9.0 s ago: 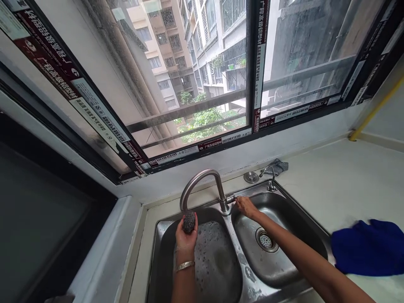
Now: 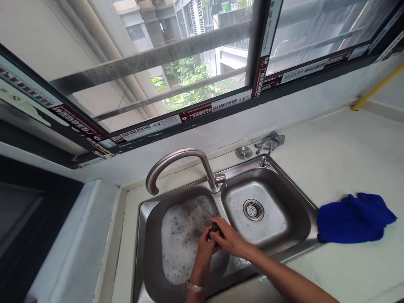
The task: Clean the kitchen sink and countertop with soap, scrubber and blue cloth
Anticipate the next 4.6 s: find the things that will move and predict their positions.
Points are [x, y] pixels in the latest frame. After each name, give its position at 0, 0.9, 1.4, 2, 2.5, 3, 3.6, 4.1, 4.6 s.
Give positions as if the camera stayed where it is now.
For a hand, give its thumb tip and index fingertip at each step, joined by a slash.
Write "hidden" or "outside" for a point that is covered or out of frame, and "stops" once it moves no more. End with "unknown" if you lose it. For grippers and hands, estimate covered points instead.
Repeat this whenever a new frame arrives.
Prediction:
steel wool scrubber: [215, 231] [288, 251] [286, 249] [285, 249] [286, 250] [284, 249] [282, 248] [281, 248] [258, 246]
round metal sink stopper: hidden hidden hidden hidden hidden hidden [150, 211] [141, 213] [127, 215]
left hand: [217, 234]/[214, 228] [197, 230]/[193, 229] [196, 232]/[195, 230] [194, 235]/[192, 227] [195, 234]/[192, 225] [192, 231]/[191, 224] [142, 215]/[143, 215] unknown
right hand: [212, 230]/[209, 221] [284, 246]/[283, 239] [282, 246]/[283, 238] [281, 245]/[283, 237] [280, 245]/[282, 237] [279, 244]/[281, 236] [277, 246]/[280, 237] [275, 245]/[278, 235] [256, 234]/[254, 236]

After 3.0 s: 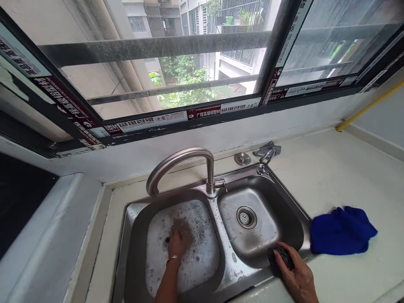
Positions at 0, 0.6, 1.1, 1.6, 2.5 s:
steel wool scrubber: [281, 259] [278, 258] [277, 258] [257, 257] [202, 284]
round metal sink stopper: hidden [136, 213] [127, 215] [113, 217] [113, 217]
left hand: [183, 238]/[182, 229] [129, 218]/[130, 218] unknown
right hand: [276, 254]/[277, 246] [274, 256]/[275, 246] [272, 255]/[274, 244] [257, 244]/[253, 245] [231, 232]/[227, 234]

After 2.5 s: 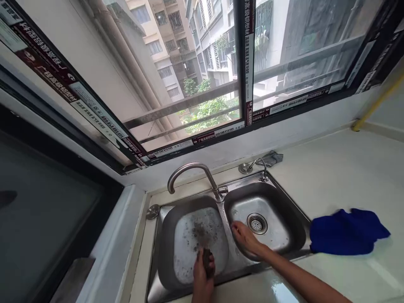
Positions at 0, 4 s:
steel wool scrubber: [207, 260] [185, 274]
left hand: [203, 245]/[205, 252] [180, 269]/[180, 263]
right hand: [233, 228]/[231, 231] [200, 228]/[203, 236]

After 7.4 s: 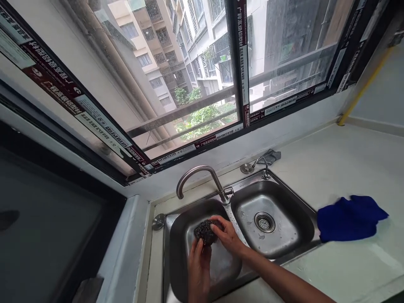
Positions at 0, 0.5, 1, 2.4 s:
steel wool scrubber: [206, 231] [198, 251] [204, 250] hidden
left hand: [203, 242]/[199, 239] [190, 249]/[186, 245] [197, 262]/[189, 256] unknown
right hand: [210, 226]/[207, 223] [199, 252]/[194, 241] [207, 250]/[205, 243] [232, 196]/[233, 195]

